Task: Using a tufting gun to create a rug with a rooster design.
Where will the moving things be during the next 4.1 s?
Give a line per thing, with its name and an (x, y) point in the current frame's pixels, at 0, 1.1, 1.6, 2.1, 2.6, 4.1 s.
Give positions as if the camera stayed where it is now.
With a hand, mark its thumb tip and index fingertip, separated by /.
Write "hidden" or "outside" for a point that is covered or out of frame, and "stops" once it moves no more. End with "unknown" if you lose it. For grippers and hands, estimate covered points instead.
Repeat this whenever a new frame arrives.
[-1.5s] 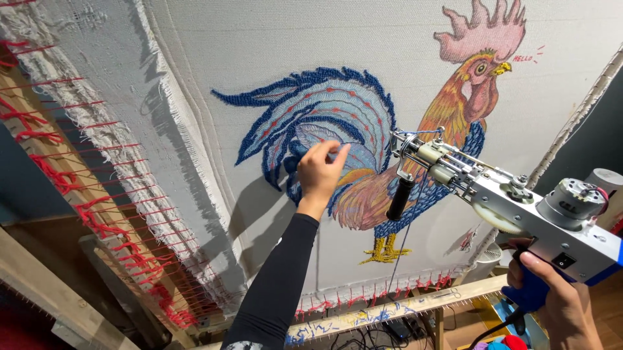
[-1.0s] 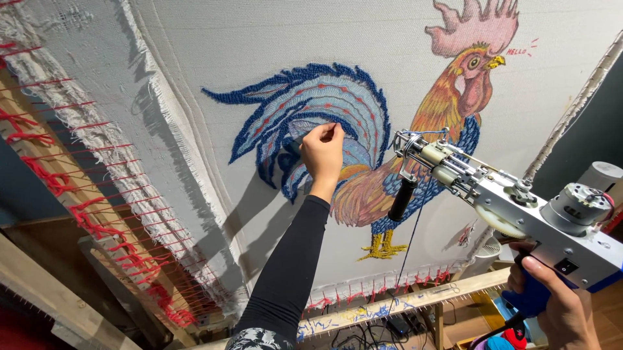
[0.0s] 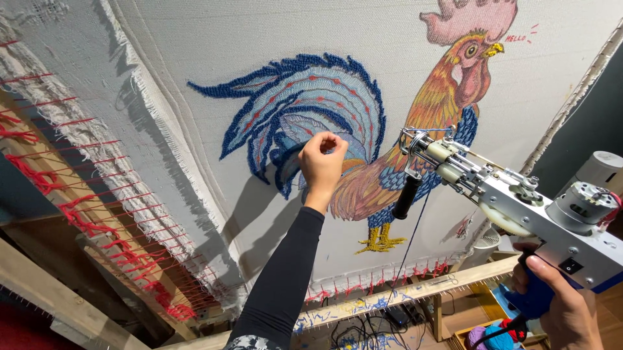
silver and blue tufting gun: (518, 213) (511, 217) (516, 218) (514, 220) (512, 219) (509, 222)
left hand: (339, 135)/(334, 135) (334, 120)/(329, 120) (335, 126)/(329, 126) (336, 123)/(331, 127) (337, 120)/(330, 120) (323, 127)/(321, 125)
right hand: (530, 261)/(524, 252) (528, 268)/(510, 258) (533, 271)/(518, 261) (532, 274)/(514, 264) stops

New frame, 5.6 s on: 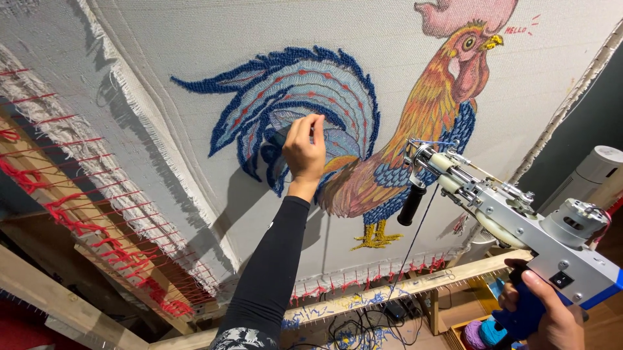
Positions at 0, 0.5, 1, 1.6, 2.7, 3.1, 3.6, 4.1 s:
silver and blue tufting gun: (509, 221) (508, 220) (506, 221) (506, 220) (508, 223) (505, 222) (487, 228) (482, 231)
left hand: (320, 118)/(317, 116) (330, 121)/(318, 115) (313, 115)/(311, 115) (319, 131)/(317, 129) (322, 122)/(317, 124) (321, 130)/(317, 133) (348, 162)/(339, 165) (350, 158)/(349, 157)
right hand: (528, 273)/(509, 264) (527, 273)/(510, 265) (525, 273)/(506, 264) (527, 276)/(507, 265) (529, 280)/(515, 267) (526, 279)/(507, 267) (510, 283)/(490, 270) (505, 284)/(486, 270)

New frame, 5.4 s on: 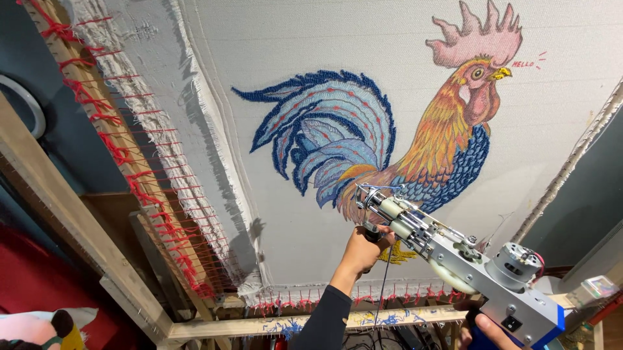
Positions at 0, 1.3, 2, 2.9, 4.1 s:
silver and blue tufting gun: (459, 264) (446, 250) (441, 248) (442, 246) (455, 246)
left hand: (393, 237)/(390, 236) (372, 239)/(370, 238) (369, 239)/(367, 238) (372, 237)/(368, 238) (384, 239)/(377, 246)
right hand: (478, 317)/(474, 295) (476, 299)/(461, 294) (473, 297)/(450, 292) (477, 293)/(458, 287) (495, 290)/(463, 289)

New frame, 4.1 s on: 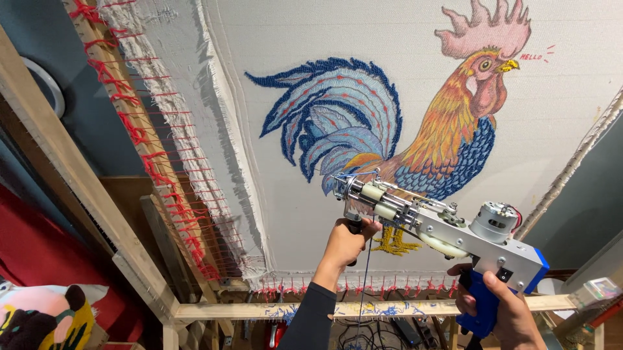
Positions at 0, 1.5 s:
silver and blue tufting gun: (448, 231) (383, 238)
left hand: (380, 224)/(373, 231) (324, 242)/(330, 248)
right hand: (485, 274)/(456, 274) (418, 264)/(384, 263)

